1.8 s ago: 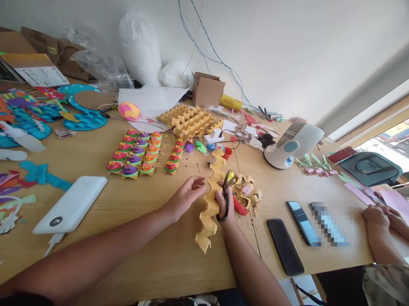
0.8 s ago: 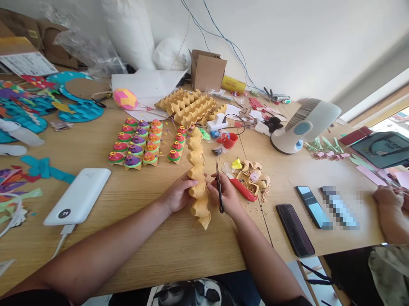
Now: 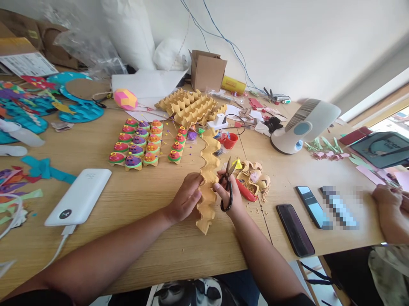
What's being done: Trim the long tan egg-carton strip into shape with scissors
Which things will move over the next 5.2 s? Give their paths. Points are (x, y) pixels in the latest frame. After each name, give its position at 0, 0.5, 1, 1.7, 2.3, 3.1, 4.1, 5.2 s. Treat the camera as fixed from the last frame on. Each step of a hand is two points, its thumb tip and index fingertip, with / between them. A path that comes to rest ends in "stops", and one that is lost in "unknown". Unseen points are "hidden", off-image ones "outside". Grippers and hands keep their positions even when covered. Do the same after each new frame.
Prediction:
long tan egg-carton strip: (208, 179) (214, 193) (212, 190) (211, 173) (224, 190) (196, 158) (165, 140) (169, 143)
black-handled scissors: (228, 182) (230, 185) (234, 183) (239, 181) (251, 179) (216, 185) (212, 190) (212, 189)
left hand: (202, 191)/(212, 177) (199, 179)/(197, 165) (198, 175)/(198, 174) (201, 181)/(199, 172) (197, 185)/(212, 194) (197, 179)/(198, 170) (190, 174)/(188, 165) (190, 174)/(189, 164)
right hand: (214, 184)/(218, 174) (224, 184)/(218, 178) unknown

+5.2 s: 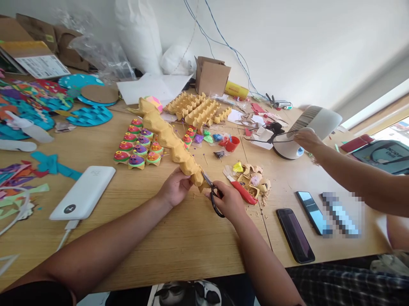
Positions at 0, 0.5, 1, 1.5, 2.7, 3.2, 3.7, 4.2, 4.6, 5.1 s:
long tan egg-carton strip: (173, 144) (173, 144) (172, 145) (173, 144) (171, 143) (171, 143) (175, 145) (184, 154) (186, 156) (187, 157)
left hand: (192, 174)/(192, 164) (191, 175)/(190, 166) (192, 175)/(190, 165) (192, 176)/(190, 166) (192, 176)/(191, 166) (193, 176)/(191, 165) (191, 177)/(190, 170) (190, 179)/(194, 173) (192, 181)/(197, 175) (192, 181)/(195, 177)

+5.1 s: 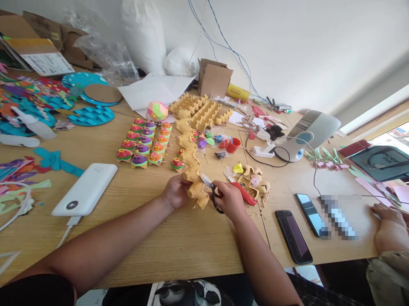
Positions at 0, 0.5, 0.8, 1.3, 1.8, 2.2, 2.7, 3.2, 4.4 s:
black-handled scissors: (213, 190) (214, 190) (217, 187) (213, 189) (214, 188) (214, 188) (216, 188) (215, 187) (220, 185)
right hand: (207, 192)/(210, 186) (206, 193)/(209, 187) (210, 189)/(213, 184) (207, 191)/(211, 185) (209, 190)/(214, 185) (209, 190)/(213, 186) (209, 189)/(214, 185) (210, 189)/(214, 184) (212, 187)/(218, 183)

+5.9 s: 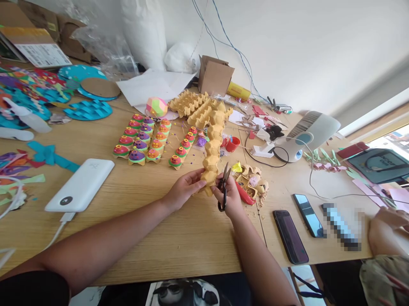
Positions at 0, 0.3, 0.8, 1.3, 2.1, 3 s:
long tan egg-carton strip: (213, 149) (204, 132) (184, 128) (179, 128) (175, 129) (183, 128)
black-handled scissors: (224, 186) (220, 184) (214, 188) stops
left hand: (206, 181)/(209, 168) (202, 178)/(201, 161) (200, 175)/(196, 162) (201, 177)/(196, 164) stops

